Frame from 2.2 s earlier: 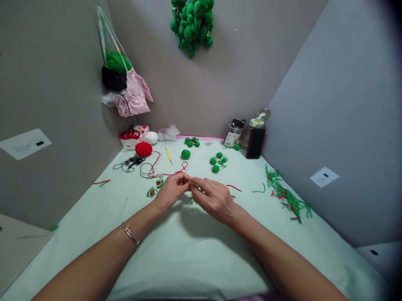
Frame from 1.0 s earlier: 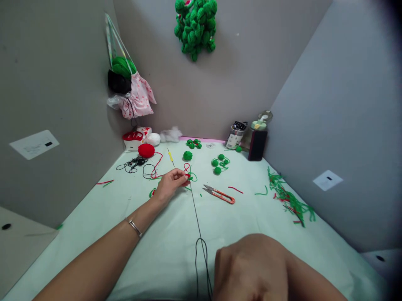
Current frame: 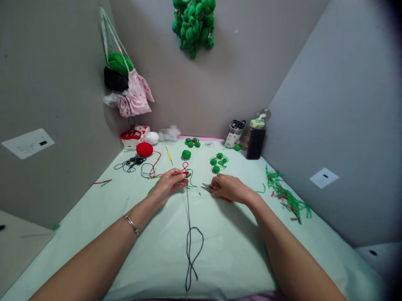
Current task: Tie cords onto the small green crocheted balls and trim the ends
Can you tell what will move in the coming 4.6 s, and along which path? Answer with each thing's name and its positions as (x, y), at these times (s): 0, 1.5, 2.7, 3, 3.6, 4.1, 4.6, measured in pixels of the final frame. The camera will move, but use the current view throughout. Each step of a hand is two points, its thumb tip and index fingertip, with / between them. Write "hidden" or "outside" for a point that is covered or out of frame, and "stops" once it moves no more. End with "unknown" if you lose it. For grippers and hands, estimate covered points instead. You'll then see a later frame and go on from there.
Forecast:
small green and red crocheted piece: (161, 183) (161, 183) (161, 183) (161, 183) (162, 184) (175, 174) (186, 178)
black cord threaded on a needle: (190, 238) (190, 238) (190, 238) (188, 228) (202, 222) (186, 202) (199, 206)
orange thread snips: (215, 191) (201, 178) (215, 183) (215, 183) (215, 183) (215, 183) hidden
left hand: (188, 175)/(184, 175) (187, 175)/(186, 174) (169, 165)/(168, 164) (157, 185)/(159, 183) (164, 184)/(160, 183) (177, 172)/(177, 168) (185, 175)/(188, 175)
right hand: (214, 190)/(215, 188) (201, 180)/(197, 177) (196, 247)/(192, 245) (190, 295)/(179, 290) (200, 215)/(200, 218) (192, 217)/(190, 220) (200, 181)/(196, 182)

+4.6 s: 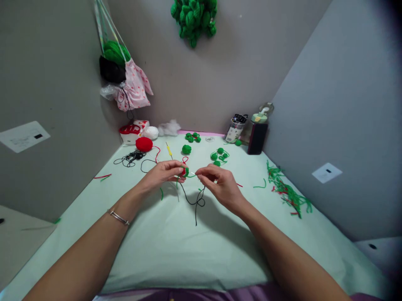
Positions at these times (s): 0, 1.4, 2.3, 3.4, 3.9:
small green and red crocheted piece: (185, 172) (189, 174) (190, 176) (193, 177) (193, 180)
left hand: (185, 169)/(188, 170) (189, 173)/(191, 173) (193, 174)/(190, 173) (197, 178)/(194, 178) (179, 163)/(178, 165)

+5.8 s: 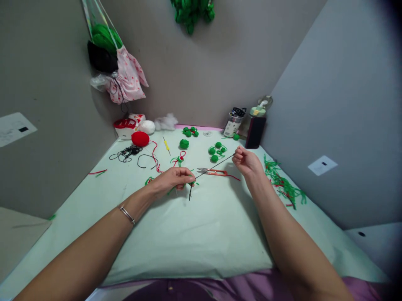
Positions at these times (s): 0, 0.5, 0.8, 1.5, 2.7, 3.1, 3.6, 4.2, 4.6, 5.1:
small green and red crocheted piece: (192, 182) (191, 183) (190, 182) (189, 180) (189, 177) (189, 177) (189, 178) (185, 177) (184, 177) (189, 171)
black cord threaded on a needle: (212, 167) (217, 165) (216, 169) (198, 182) (197, 180) (197, 181) (196, 180) (212, 162) (216, 159) (221, 166)
left hand: (195, 179)/(194, 181) (195, 180)/(193, 182) (194, 178)/(192, 181) (193, 176)/(192, 179) (192, 177)/(192, 176) (192, 177)/(191, 177) (192, 177)/(191, 178) (188, 175)/(186, 176) (188, 175)/(186, 177) (189, 172)/(191, 171)
right hand: (236, 146)/(242, 149) (244, 145)/(248, 148) (233, 146)/(233, 144) (196, 176)/(193, 176) (200, 172)/(199, 175) (197, 173)/(197, 176) (195, 173)/(195, 177) (239, 145)/(240, 144) (252, 139)/(254, 140) (247, 138)/(247, 138)

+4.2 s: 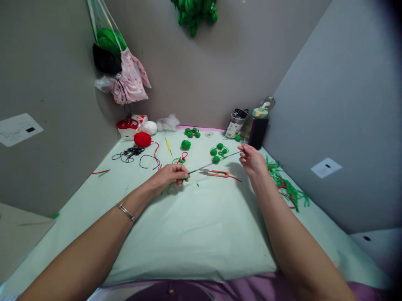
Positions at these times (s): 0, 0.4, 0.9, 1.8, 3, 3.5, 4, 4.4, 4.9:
small green and red crocheted piece: (187, 178) (186, 178) (191, 172) (190, 172) (191, 172) (194, 174) (192, 170) (193, 172) (196, 173)
black cord threaded on a needle: (214, 163) (218, 160) (223, 167) (196, 176) hidden hidden (201, 186) stops
left hand: (190, 176)/(188, 177) (189, 176)/(188, 178) (191, 173)/(193, 172) (191, 172)/(187, 169) (192, 174)/(187, 171) (195, 177)/(191, 175) (194, 172)/(192, 169) (192, 174)/(194, 171) (196, 175)/(197, 172)
right hand: (241, 147)/(242, 146) (254, 141)/(256, 142) (249, 140)/(249, 140) (205, 174)/(201, 179) (201, 178)/(195, 180) (201, 178)/(197, 181) (205, 169)/(196, 156) (205, 167)/(202, 166) (200, 170)/(199, 173)

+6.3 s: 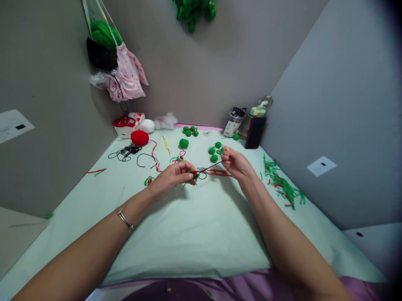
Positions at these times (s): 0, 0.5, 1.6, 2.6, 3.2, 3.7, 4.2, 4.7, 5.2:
small green and red crocheted piece: (194, 176) (194, 175) (193, 170) (189, 164) (192, 166) (195, 170) (192, 166) (190, 168) (186, 163)
black cord threaded on a needle: (207, 169) (228, 166) (201, 185) (204, 184) (204, 183) (202, 183) (200, 186) hidden hidden
left hand: (196, 176)/(196, 173) (195, 175)/(194, 173) (194, 165)/(194, 167) (189, 165)/(187, 165) (191, 166)/(190, 166) (194, 170)/(195, 172) (193, 168)/(191, 169) (192, 172)/(188, 171) (186, 164)/(182, 165)
right hand: (225, 148)/(229, 151) (255, 144)/(256, 151) (198, 169)/(199, 169) (204, 165)/(200, 170) (203, 166)/(200, 171) (201, 169)/(200, 172) (197, 171)/(194, 171) (195, 177)/(188, 180) unknown

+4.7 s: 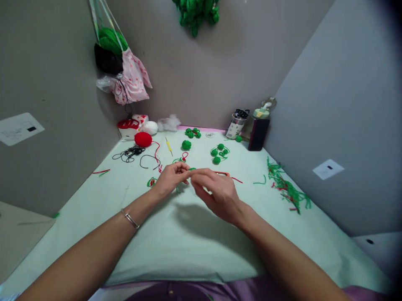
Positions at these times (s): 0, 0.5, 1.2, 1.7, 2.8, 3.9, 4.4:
small green and red crocheted piece: (192, 170) (188, 165) (194, 169) (196, 173) (199, 176) (197, 169) (194, 167)
black cord threaded on a needle: hidden hidden (199, 190) (200, 193) (227, 164) (204, 181) (203, 179)
left hand: (194, 174)/(190, 173) (188, 165)/(184, 167) (195, 171)/(190, 170) (194, 177)/(195, 178) (196, 175)/(195, 174) (196, 172)/(195, 172) (194, 170)/(189, 171)

